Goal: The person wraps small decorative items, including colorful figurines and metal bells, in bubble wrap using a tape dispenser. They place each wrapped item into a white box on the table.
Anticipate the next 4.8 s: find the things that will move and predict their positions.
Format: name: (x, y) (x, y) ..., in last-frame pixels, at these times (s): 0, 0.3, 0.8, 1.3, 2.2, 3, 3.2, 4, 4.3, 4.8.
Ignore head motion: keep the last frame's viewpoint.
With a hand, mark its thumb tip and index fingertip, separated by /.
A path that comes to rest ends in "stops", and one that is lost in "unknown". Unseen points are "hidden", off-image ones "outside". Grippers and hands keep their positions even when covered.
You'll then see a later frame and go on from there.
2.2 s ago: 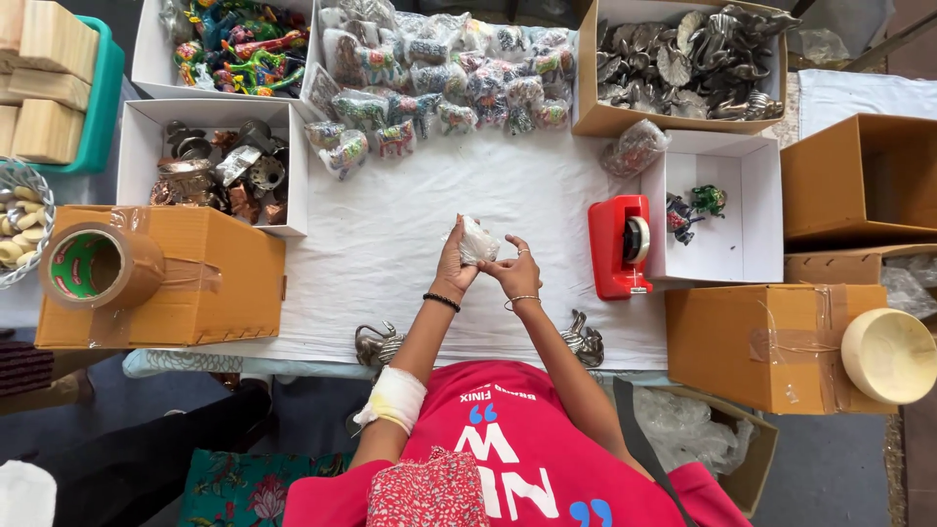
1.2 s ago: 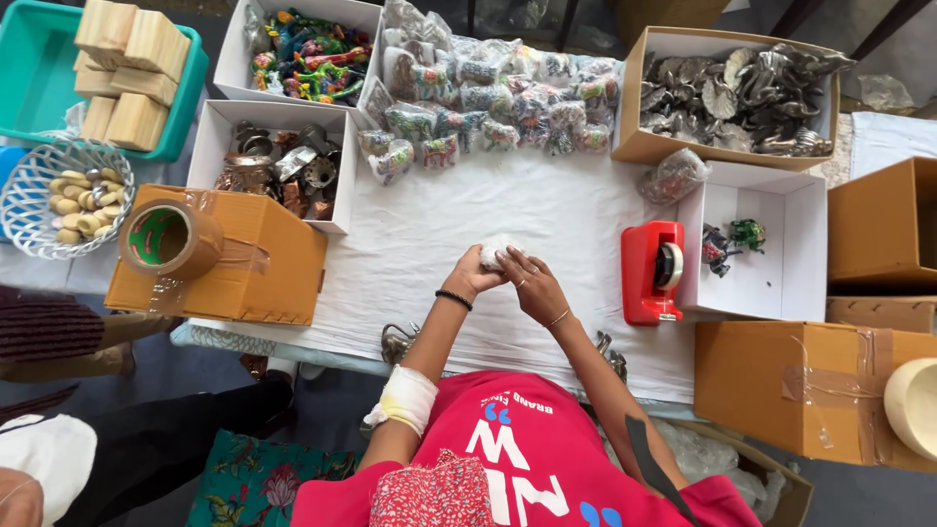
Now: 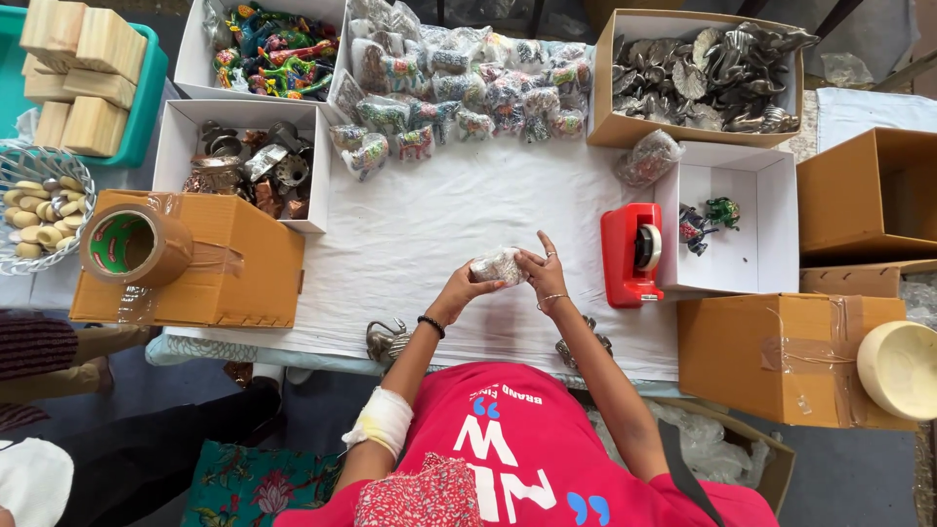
small bubble-wrapped figurine: (496, 268) (503, 271) (497, 276) (475, 274) (553, 98) (546, 76) (544, 73) (528, 72) stops
left hand: (500, 283)/(494, 258) (495, 276)/(493, 261) (481, 279)/(489, 261) (478, 274)/(466, 249) (546, 69)/(529, 80) (546, 71)/(535, 50) (541, 94)/(547, 50) (530, 56)/(507, 68) (541, 127)/(540, 104) (505, 268)/(508, 248)
right hand: (518, 254)/(541, 232) (514, 273)/(521, 243) (508, 294)/(508, 256) (559, 279)/(577, 246) (516, 285)/(536, 258) (514, 279)/(533, 250) (514, 278)/(534, 250) (516, 276)/(534, 247) (513, 276)/(529, 248) (513, 278)/(531, 255)

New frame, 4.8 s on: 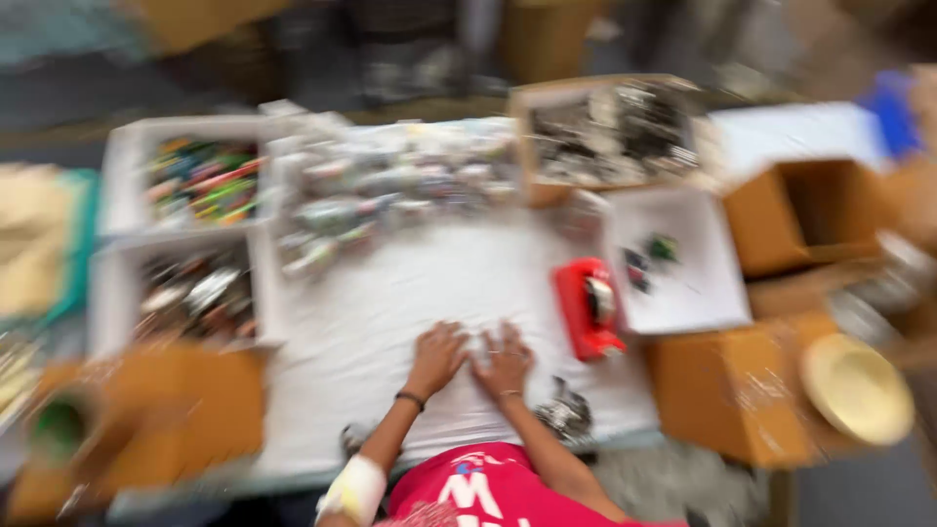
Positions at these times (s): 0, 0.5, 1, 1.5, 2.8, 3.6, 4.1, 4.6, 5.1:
silver metal Ganesha figurine: hidden hidden hidden (152, 329) (178, 305) (461, 347) (483, 357) (483, 362) (476, 386)
left hand: (459, 346)/(458, 324) (243, 272)/(205, 261) (230, 245)/(202, 228) (197, 291)/(153, 303) (190, 308)/(173, 302) (422, 360)/(431, 338) (492, 360)/(481, 354) (486, 381)/(457, 365) (429, 372)/(427, 367)
right hand: (469, 353)/(483, 327) (462, 369)/(474, 342) (473, 367)/(484, 340) (481, 369)/(492, 342) (478, 369)/(489, 341) (456, 331)/(472, 288) (568, 365)/(571, 349) (615, 521)/(604, 501) (683, 503)/(684, 500)

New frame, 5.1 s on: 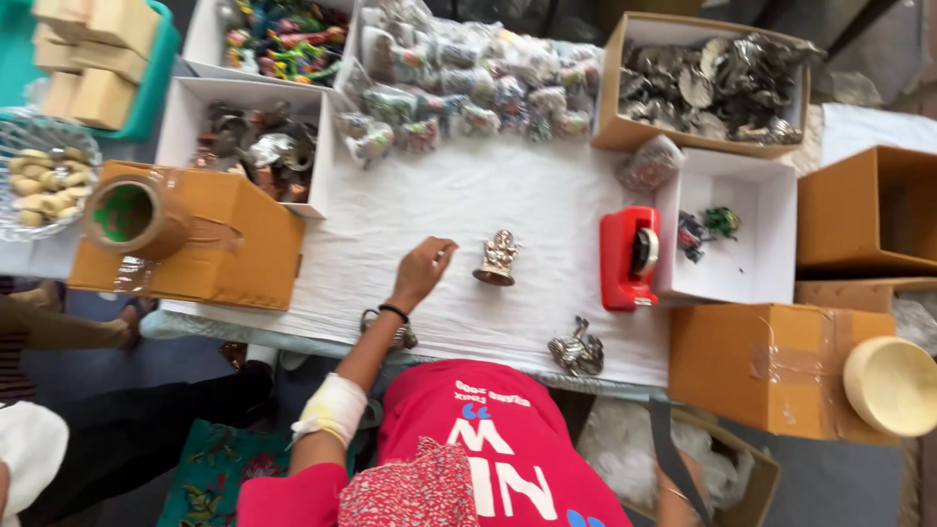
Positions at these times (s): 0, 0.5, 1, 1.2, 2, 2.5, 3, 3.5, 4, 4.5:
clear bubble wrap sheet: hidden (555, 284) (467, 271) (508, 244) (399, 189) (466, 227) (484, 227) (522, 214) (507, 218) (505, 237)
crumpled bubble wrap piece: hidden (598, 239) (596, 233) (558, 212) outside (929, 329) hidden hidden hidden hidden
left hand: (455, 249)/(454, 246) (542, 296)/(552, 267) (479, 247)/(491, 232) (518, 235)/(527, 232) (406, 235)/(386, 246) (467, 242)/(465, 224) (446, 225)/(446, 213) (460, 233)/(472, 209) (495, 273)/(498, 257) (489, 240)/(486, 237)
right hand: (657, 452)/(657, 452) (594, 257)/(586, 233) (617, 238)/(613, 226) (573, 229)/(578, 206) outside (584, 223)/(569, 216) (503, 233)/(500, 223) (556, 230)/(590, 214) (508, 241)/(550, 208) (513, 253)/(538, 206)

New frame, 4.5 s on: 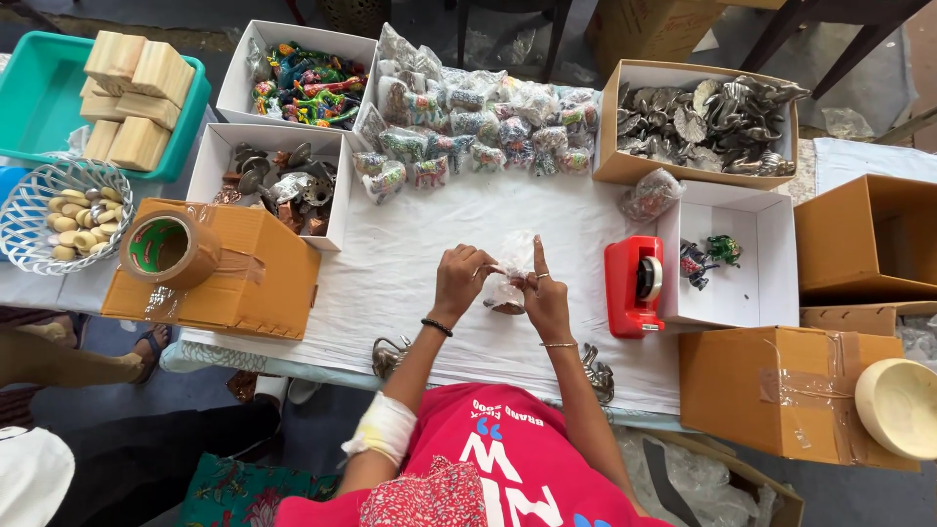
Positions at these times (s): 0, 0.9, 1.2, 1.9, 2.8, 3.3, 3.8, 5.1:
clear bubble wrap sheet: (511, 268) (494, 279) (499, 269) (494, 279) (499, 285) (502, 282) (498, 282) (476, 255)
left hand: (495, 271)/(492, 267) (493, 250)/(489, 246) (456, 238)/(457, 234) (153, 253)/(146, 253) (135, 240)/(141, 264) (145, 250)/(74, 246) (91, 226)/(122, 242) (427, 222)/(420, 233)
right hand: (519, 284)/(541, 238) (500, 292)/(504, 243) (491, 296)/(482, 253) (498, 310)/(491, 274) (508, 307)/(504, 273) (512, 305)/(510, 270) (514, 304)/(516, 270) (519, 295)/(531, 275)

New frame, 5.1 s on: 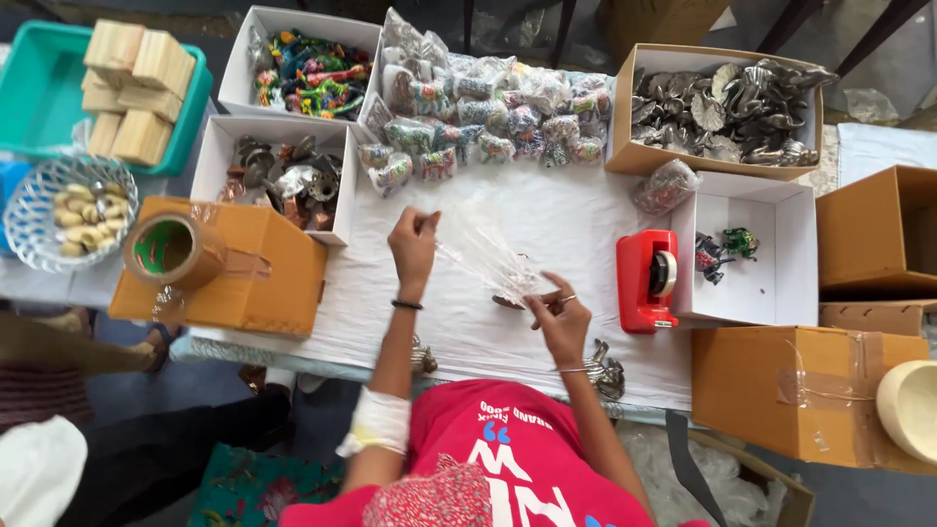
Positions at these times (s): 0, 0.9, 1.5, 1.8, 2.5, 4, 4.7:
silver metal Ganesha figurine: (514, 284) (514, 284) (514, 284) (514, 284) (514, 284) (551, 260) (523, 289)
clear bubble wrap sheet: (486, 249) (516, 297) (529, 273) (525, 236) (533, 240) (508, 284) (542, 266)
left hand: (436, 214)/(429, 225) (459, 307)/(457, 284) (476, 269)/(466, 243) (461, 266)/(455, 233) (503, 281)/(498, 248) (530, 336)/(537, 326) (534, 331)/(485, 286)
right hand: (530, 292)/(542, 271) (575, 304)/(590, 286) (549, 285)/(572, 259) (560, 269)/(585, 242) (539, 261)/(562, 231) (552, 279)/(539, 265) (543, 305)/(529, 279)

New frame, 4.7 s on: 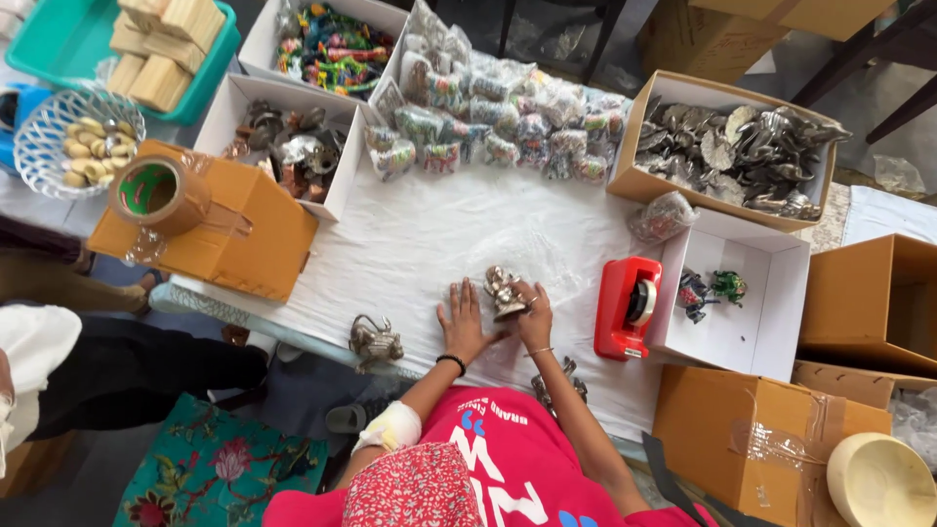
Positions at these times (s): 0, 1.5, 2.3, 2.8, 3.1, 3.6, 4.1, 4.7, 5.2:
clear bubble wrap sheet: (524, 271) (502, 281) (502, 281) (502, 281) (499, 284) (518, 287) (505, 284) (503, 300) (488, 295)
left hand: (509, 335)/(468, 283) (497, 349)/(462, 287) (497, 346)/(464, 285) (493, 350)/(463, 285) (465, 310)/(453, 286) (519, 235)/(508, 187) (508, 227)/(513, 222) (494, 276)/(524, 263) (486, 289)/(487, 289)
right hand: (522, 311)/(513, 283) (517, 309)/(547, 304) (505, 321)/(516, 275) (496, 296)/(510, 258) (540, 269)/(569, 240) (562, 266)/(574, 264) (540, 296)/(552, 294) (527, 314)/(534, 308) (523, 325)/(530, 318)

